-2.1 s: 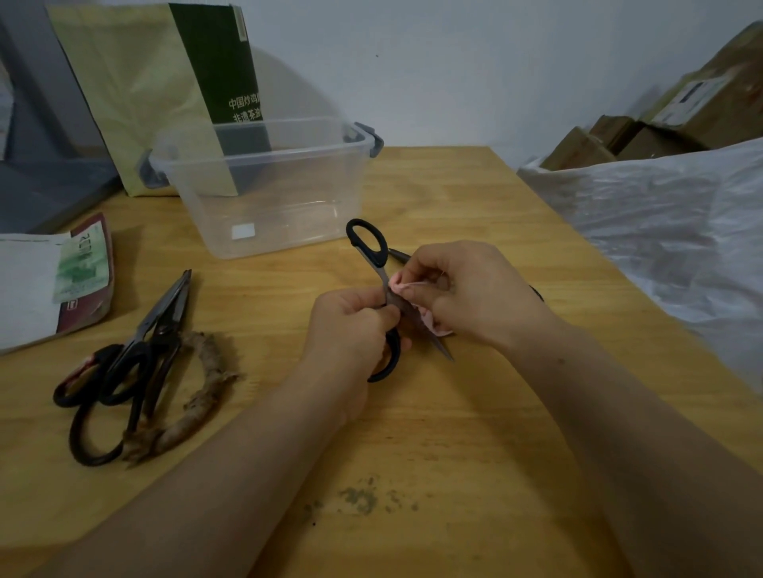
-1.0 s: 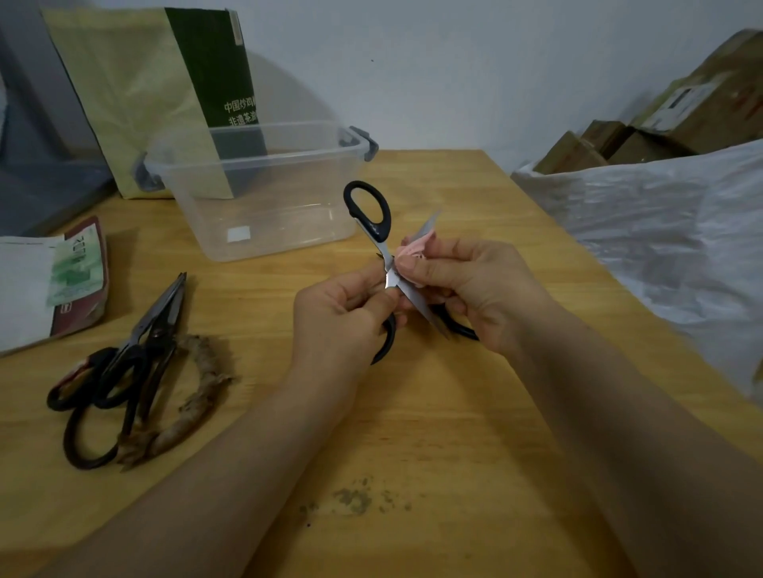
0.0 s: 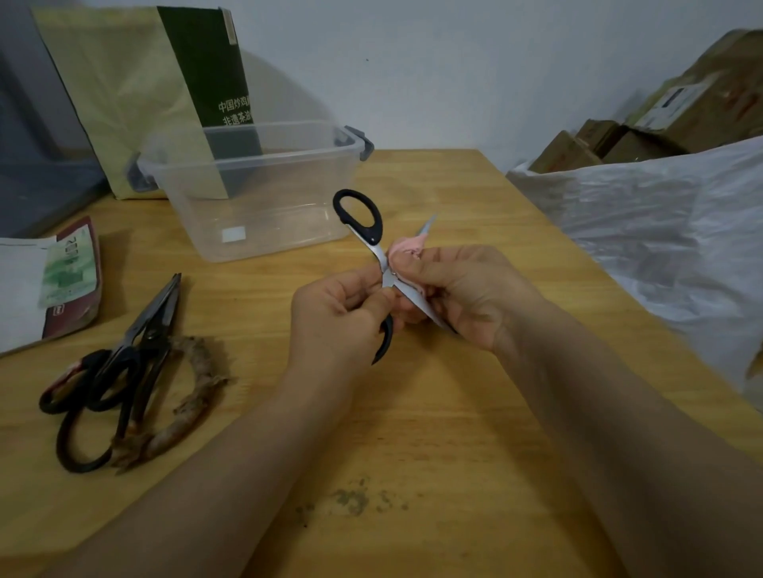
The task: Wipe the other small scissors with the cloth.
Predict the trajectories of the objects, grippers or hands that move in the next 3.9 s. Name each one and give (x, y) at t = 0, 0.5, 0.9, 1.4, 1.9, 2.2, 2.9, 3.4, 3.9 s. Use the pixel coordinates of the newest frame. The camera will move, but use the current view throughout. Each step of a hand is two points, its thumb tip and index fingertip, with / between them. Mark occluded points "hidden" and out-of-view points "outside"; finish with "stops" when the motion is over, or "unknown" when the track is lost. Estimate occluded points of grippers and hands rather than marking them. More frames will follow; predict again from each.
small black-handled scissors: (389, 274) (402, 280) (405, 279) (366, 258) (362, 265) (343, 247) (328, 244) (333, 210) (365, 233)
pink cloth: (407, 253) (437, 264) (441, 265) (437, 281) (399, 290) (431, 298) (435, 295) (426, 290) (417, 304)
left hand: (396, 289)/(411, 266) (403, 298)/(420, 278) (406, 299)/(424, 276) (370, 276)/(375, 255) (366, 280)/(374, 257) (351, 264)/(349, 241) (337, 260)/(334, 240) (322, 234)/(330, 197) (336, 252)/(296, 180)
right hand: (391, 260)/(387, 274) (422, 234)/(419, 252) (432, 229)/(438, 251) (432, 253)/(447, 223) (387, 289)/(380, 291) (419, 271)/(416, 263) (432, 262)/(426, 272) (420, 267)/(411, 255) (403, 252)/(389, 271)

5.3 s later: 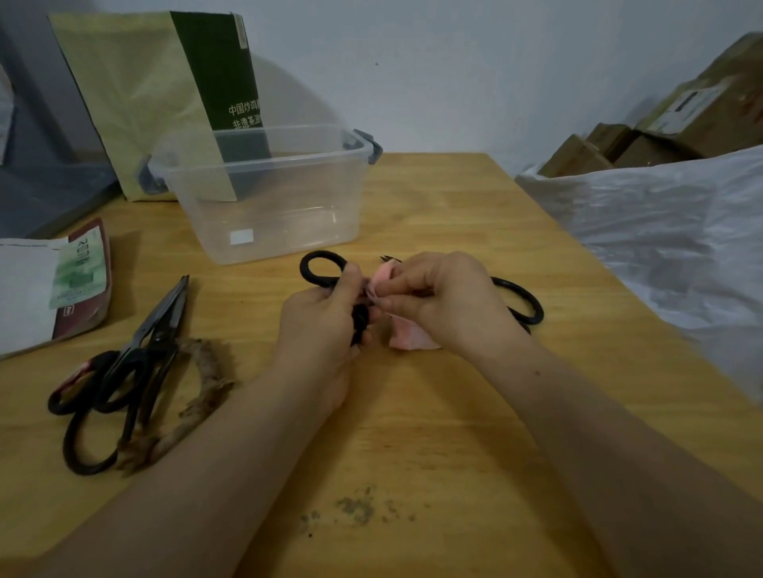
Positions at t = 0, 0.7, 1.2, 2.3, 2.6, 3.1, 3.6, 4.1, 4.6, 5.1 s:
small black-handled scissors: (358, 292) (358, 289) (355, 281) (387, 249) (379, 257) (351, 266) (376, 277) (375, 281) (385, 280) (390, 284)
pink cloth: (404, 322) (406, 321) (396, 303) (409, 323) (427, 320) (436, 311) (419, 303) (419, 307) (418, 314) (425, 316)
left hand: (360, 266)/(382, 287) (351, 257)/(372, 281) (344, 248)/(370, 276) (357, 234)/(395, 235) (335, 229)/(369, 241) (361, 279)/(355, 266) (398, 294)/(374, 255) (386, 294)/(374, 268) (401, 293)/(398, 270) (412, 300)/(409, 271)
right hand: (376, 298)/(367, 288) (381, 285)/(373, 287) (376, 273)/(368, 267) (370, 290)/(375, 279) (378, 302)/(380, 293) (410, 293)/(418, 279) (381, 274)/(368, 267) (407, 276)/(394, 288) (389, 279)/(387, 283) (398, 285)/(399, 293)

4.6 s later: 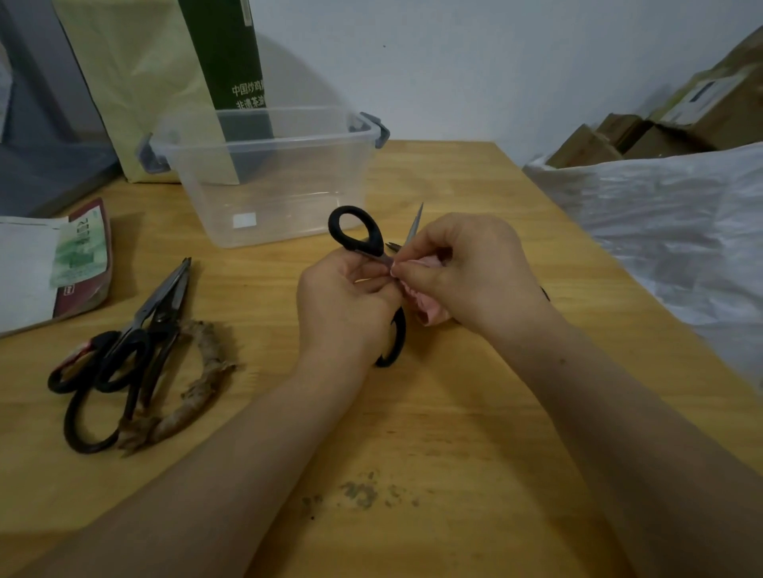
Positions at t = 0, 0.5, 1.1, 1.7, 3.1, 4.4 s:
pink cloth: (424, 300) (431, 302) (427, 280) (420, 286) (424, 310) (425, 300)
left hand: (407, 279)/(405, 254) (418, 286)/(417, 255) (408, 286)/(403, 254) (413, 298)/(396, 252) (407, 301)/(389, 250) (411, 310)/(383, 261)
right hand: (395, 264)/(393, 267) (404, 270)/(405, 278) (407, 244)/(408, 226) (393, 287)/(379, 282) (401, 285)/(398, 292) (419, 275)/(417, 278)

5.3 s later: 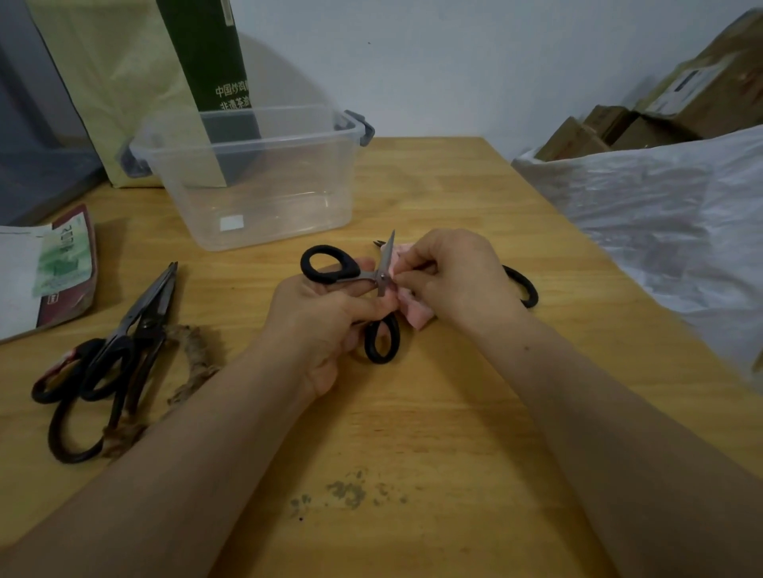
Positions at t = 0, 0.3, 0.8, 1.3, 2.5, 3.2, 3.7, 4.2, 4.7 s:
small black-handled scissors: (379, 278) (381, 274) (369, 260) (326, 243) (357, 255) (358, 253) (352, 256) (343, 251) (369, 276)
pink cloth: (412, 298) (419, 306) (410, 289) (391, 288) (383, 288) (378, 291) (397, 286) (416, 280) (431, 241)
left hand: (398, 305)/(383, 262) (397, 301)/(392, 265) (385, 278)/(384, 254) (309, 222)/(333, 228) (357, 251)/(368, 255) (352, 250)/(369, 255) (346, 251)/(356, 257) (337, 248)/(347, 256) (363, 275)/(369, 277)
right hand: (393, 275)/(385, 283) (382, 264)/(383, 268) (379, 251)/(374, 251) (374, 241)/(381, 242) (361, 257)/(360, 260) (369, 253)/(369, 265) (397, 251)/(393, 254) (437, 247)/(426, 250) (452, 200)/(425, 179)

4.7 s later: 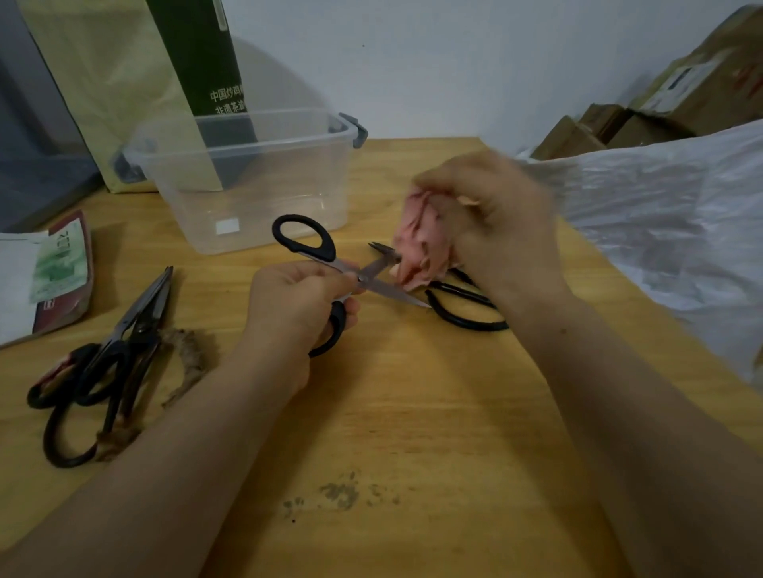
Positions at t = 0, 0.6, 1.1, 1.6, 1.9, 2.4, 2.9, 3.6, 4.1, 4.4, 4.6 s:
small black-handled scissors: (361, 278) (363, 270) (373, 276) (372, 275) (371, 278) (372, 277) (369, 281) (365, 280) (334, 246) (344, 244) (343, 242)
pink cloth: (422, 242) (402, 287) (423, 289) (420, 296) (418, 289) (415, 293) (433, 285) (435, 283) (444, 259) (408, 272) (408, 271)
left hand: (356, 276)/(362, 279) (373, 276)/(369, 274) (376, 276)/(372, 276) (376, 277)/(375, 274) (373, 276)/(370, 276) (374, 277)/(370, 274) (367, 275)/(365, 278) (359, 275)/(357, 279) (326, 244)/(331, 241) (340, 244)/(348, 242) (336, 241)/(346, 241)
right hand: (443, 201)/(414, 180) (367, 276)/(354, 274) (387, 277)/(382, 272) (386, 283)/(377, 274) (387, 277)/(380, 270) (383, 279)/(375, 269) (401, 265)/(398, 258) (408, 259)/(395, 250) (430, 212)/(429, 203) (383, 254)/(387, 233) (386, 247)/(385, 232)

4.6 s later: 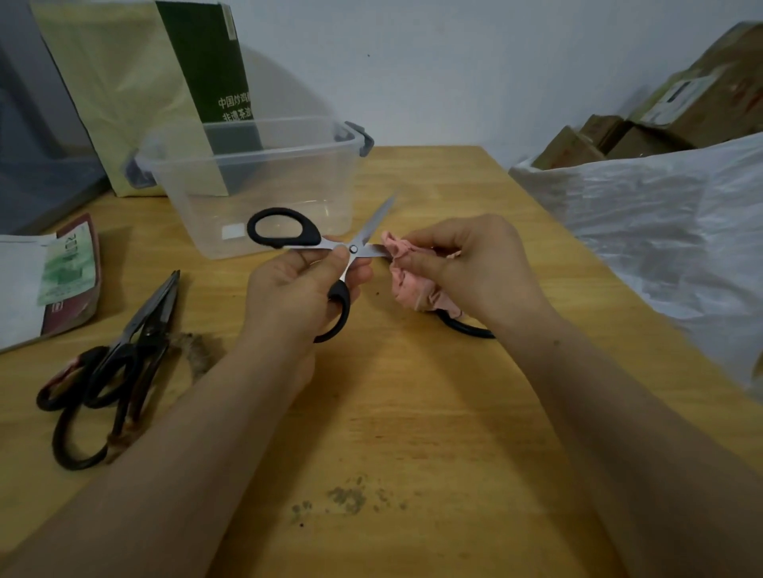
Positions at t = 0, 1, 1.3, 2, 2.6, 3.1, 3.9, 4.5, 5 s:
small black-handled scissors: (352, 249) (362, 260) (352, 264) (352, 256) (353, 263) (363, 265) (374, 266) (368, 268) (378, 267)
pink cloth: (415, 279) (403, 300) (406, 305) (406, 305) (447, 279) (408, 297) (416, 293) (413, 295) (426, 284)
left hand: (345, 249)/(354, 248) (364, 251)/(375, 262) (351, 250)/(353, 261) (348, 241)/(351, 247) (347, 254)/(359, 262) (374, 284)/(381, 266) (377, 283)/(387, 273) (377, 284)/(386, 283) (384, 283)/(397, 277)
right hand: (393, 254)/(392, 240) (372, 274)/(372, 253) (370, 272)/(373, 269) (372, 273)/(373, 264) (418, 223)/(423, 208) (374, 257)/(371, 261) (387, 252)/(385, 255) (383, 260)/(381, 261) (395, 241)/(393, 239)

